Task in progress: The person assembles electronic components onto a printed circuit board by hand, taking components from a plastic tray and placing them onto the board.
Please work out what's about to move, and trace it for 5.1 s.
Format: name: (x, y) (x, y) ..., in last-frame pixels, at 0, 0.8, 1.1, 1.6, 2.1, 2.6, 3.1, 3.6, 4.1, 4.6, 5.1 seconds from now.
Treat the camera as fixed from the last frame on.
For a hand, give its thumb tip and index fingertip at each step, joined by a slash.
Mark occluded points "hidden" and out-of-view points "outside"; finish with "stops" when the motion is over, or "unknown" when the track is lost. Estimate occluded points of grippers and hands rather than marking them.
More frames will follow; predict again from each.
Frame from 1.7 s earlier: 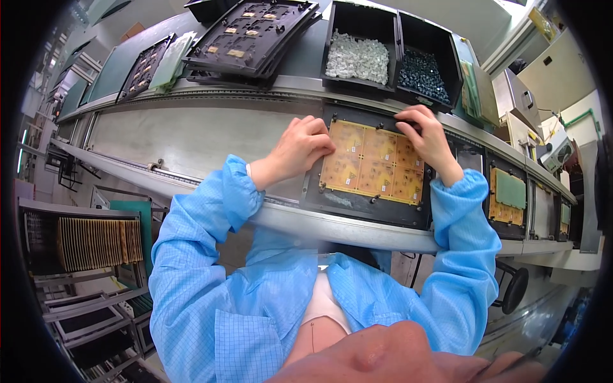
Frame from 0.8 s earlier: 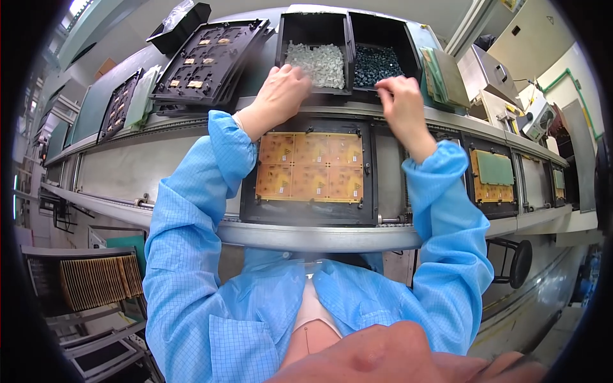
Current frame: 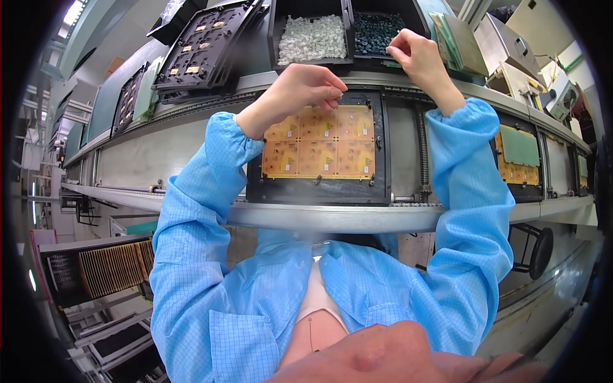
small white connector: (341, 97) (372, 106) (375, 107) (379, 107) (384, 107) (389, 107) stops
small white connector: hidden hidden hidden hidden hidden hidden hidden (332, 79) (329, 80) (348, 117) (367, 123)
small dark capacitor: (388, 50) (394, 105) (392, 107) (394, 108) (395, 105) (406, 109) (399, 115) (394, 114) (391, 114) (398, 112) (398, 112)
left hand: (338, 92)/(343, 92) (355, 105)/(356, 102) (360, 107)/(357, 102) (367, 109)/(362, 108) (368, 107)/(369, 106) (337, 50)/(338, 47) (349, 61)/(343, 56) (335, 79)/(340, 74) (335, 83)/(339, 76) (352, 121)/(354, 118) (391, 137)/(392, 133)
right hand: (391, 48)/(395, 47) (391, 106)/(390, 101) (391, 107)/(388, 103) (395, 108)/(391, 104) (399, 105)/(395, 102) (412, 106)/(404, 99) (413, 117)/(408, 110) (413, 117)/(412, 113) (417, 117)/(413, 112) (407, 43)/(405, 34) (393, 36)/(395, 37)

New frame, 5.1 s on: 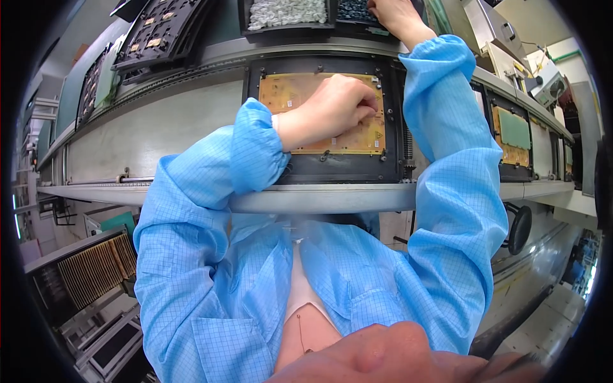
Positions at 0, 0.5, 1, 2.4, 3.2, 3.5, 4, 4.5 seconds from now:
small white connector: (347, 97) (367, 105) (386, 113) stops
small dark capacitor: hidden (385, 18) (409, 85) (389, 117) (390, 119) (348, 116) stops
left hand: (370, 111)/(371, 107) (371, 108)/(372, 104) (324, 21)/(321, 18) (311, 45)/(306, 44) (316, 50)/(313, 48) (301, 76)/(308, 71) (299, 89)/(306, 85) (316, 70)/(320, 65)
right hand: (374, 6)/(376, 7) (387, 19)/(390, 14) (410, 87)/(407, 82) (409, 119)/(412, 117) (413, 118)/(422, 117) (428, 107)/(432, 118) (382, 5)/(382, 1) (380, 2)/outside

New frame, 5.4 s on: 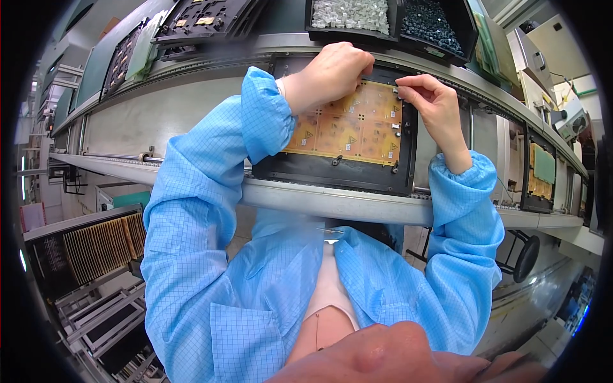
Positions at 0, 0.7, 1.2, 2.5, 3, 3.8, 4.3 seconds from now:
small white connector: hidden hidden hidden (371, 53) (368, 61) (383, 114) (379, 122)
small dark capacitor: (397, 84) (397, 87) (380, 93) (387, 93) (378, 96) (382, 101) (382, 101)
small dark capacitor: hidden hidden hidden hidden hidden (428, 21) (418, 84)
left hand: (354, 78)/(360, 72) (356, 26)/(352, 25) (372, 40)/(366, 35) (372, 52)/(372, 50) (365, 63)/(365, 61) (378, 113)/(376, 109) (370, 116)/(370, 114)
right hand: (403, 89)/(399, 82) (410, 97)/(404, 86) (405, 99)/(401, 91) (422, 90)/(424, 88) (415, 93)/(419, 89) (431, 24)/(438, 22) (423, 83)/(424, 83)

